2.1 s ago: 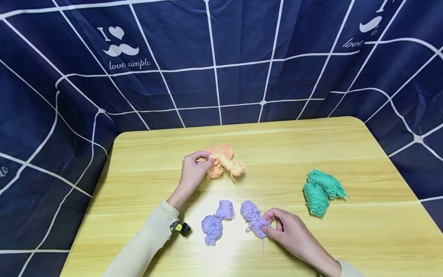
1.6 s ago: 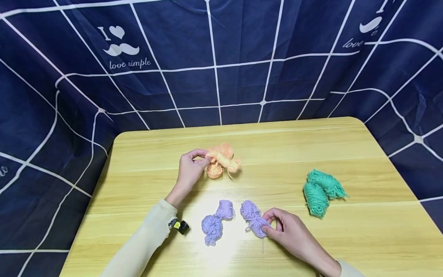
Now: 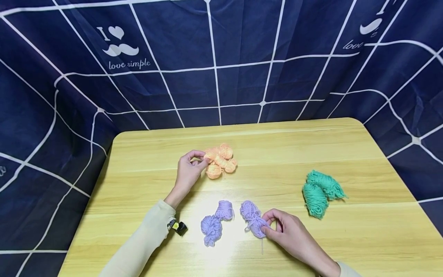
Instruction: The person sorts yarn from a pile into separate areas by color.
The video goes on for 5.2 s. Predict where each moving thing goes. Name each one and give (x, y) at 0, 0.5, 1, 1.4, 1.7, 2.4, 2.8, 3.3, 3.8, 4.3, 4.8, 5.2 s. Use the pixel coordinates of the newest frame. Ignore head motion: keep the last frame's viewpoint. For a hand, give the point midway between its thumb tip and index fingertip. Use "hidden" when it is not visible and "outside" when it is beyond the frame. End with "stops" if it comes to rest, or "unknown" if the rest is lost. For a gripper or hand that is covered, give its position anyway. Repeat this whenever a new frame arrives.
left hand: (213, 159) (214, 160) (214, 161) (214, 162) (213, 162) (209, 165) (206, 170) (205, 177) (203, 187) (206, 196) (209, 207) (211, 215)

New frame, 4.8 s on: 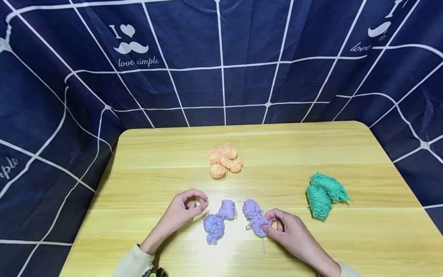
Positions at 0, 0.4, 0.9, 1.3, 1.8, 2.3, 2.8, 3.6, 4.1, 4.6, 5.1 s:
tangled purple yarn bundle: (214, 228) (214, 228) (215, 228) (215, 228) (215, 230) (214, 225) (210, 223) (199, 211) (190, 205) (182, 203) (176, 200)
left hand: (213, 206) (214, 213) (217, 219) (218, 224) (216, 227) (213, 224) (209, 223) (198, 212) (189, 207) (180, 205) (174, 203)

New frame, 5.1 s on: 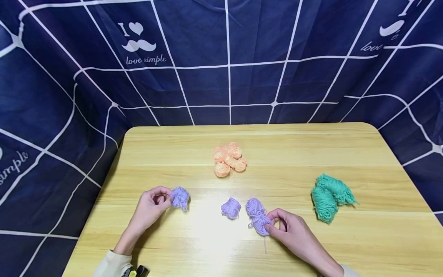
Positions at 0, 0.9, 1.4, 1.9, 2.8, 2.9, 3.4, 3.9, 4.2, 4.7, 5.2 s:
long purple yarn skein: (258, 216) (258, 216) (258, 215) (257, 214) (255, 210) (254, 210) (248, 207) (240, 205) (233, 204) (223, 207) (213, 209)
right hand: (272, 227) (272, 227) (273, 226) (272, 224) (269, 221) (269, 221) (262, 217) (254, 215) (246, 215) (236, 217) (227, 218)

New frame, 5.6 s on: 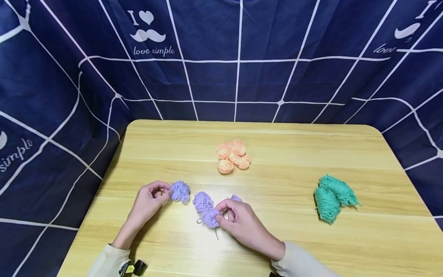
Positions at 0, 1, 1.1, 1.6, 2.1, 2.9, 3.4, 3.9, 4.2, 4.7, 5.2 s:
long purple yarn skein: (207, 210) (191, 209) (189, 209) (184, 209) (182, 208) (182, 208) (182, 209) (182, 215) stops
right hand: (221, 219) (201, 218) (200, 218) (194, 217) (194, 217) (194, 218) (195, 216) (195, 218) (197, 216) (204, 213) (210, 212)

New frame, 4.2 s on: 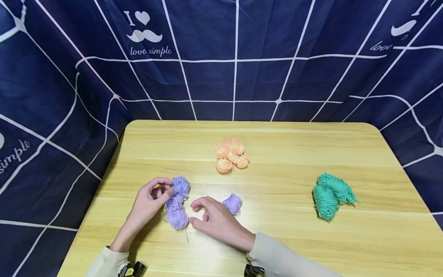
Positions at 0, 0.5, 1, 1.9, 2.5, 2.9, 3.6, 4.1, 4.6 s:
left hand: (179, 189) (183, 192) (184, 192) (198, 195) (211, 200) (219, 203) (230, 204) (235, 206) (237, 208)
right hand: (196, 216) (203, 213) (209, 211) (224, 206) (241, 201) (245, 201) (253, 200) (263, 198) (269, 195)

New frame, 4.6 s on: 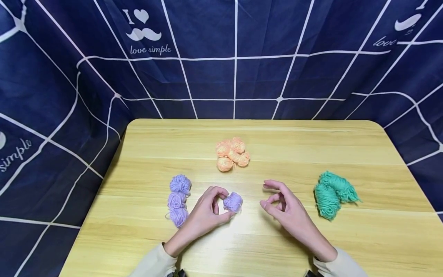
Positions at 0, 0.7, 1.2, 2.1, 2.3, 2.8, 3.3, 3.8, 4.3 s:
small purple yarn ball: (233, 202) (233, 202) (233, 201) (232, 200) (232, 200) (231, 201) (229, 199) (223, 195) (213, 190)
left hand: (238, 207) (238, 207) (236, 206) (233, 208) (233, 208) (232, 209) (230, 207) (225, 204) (214, 199)

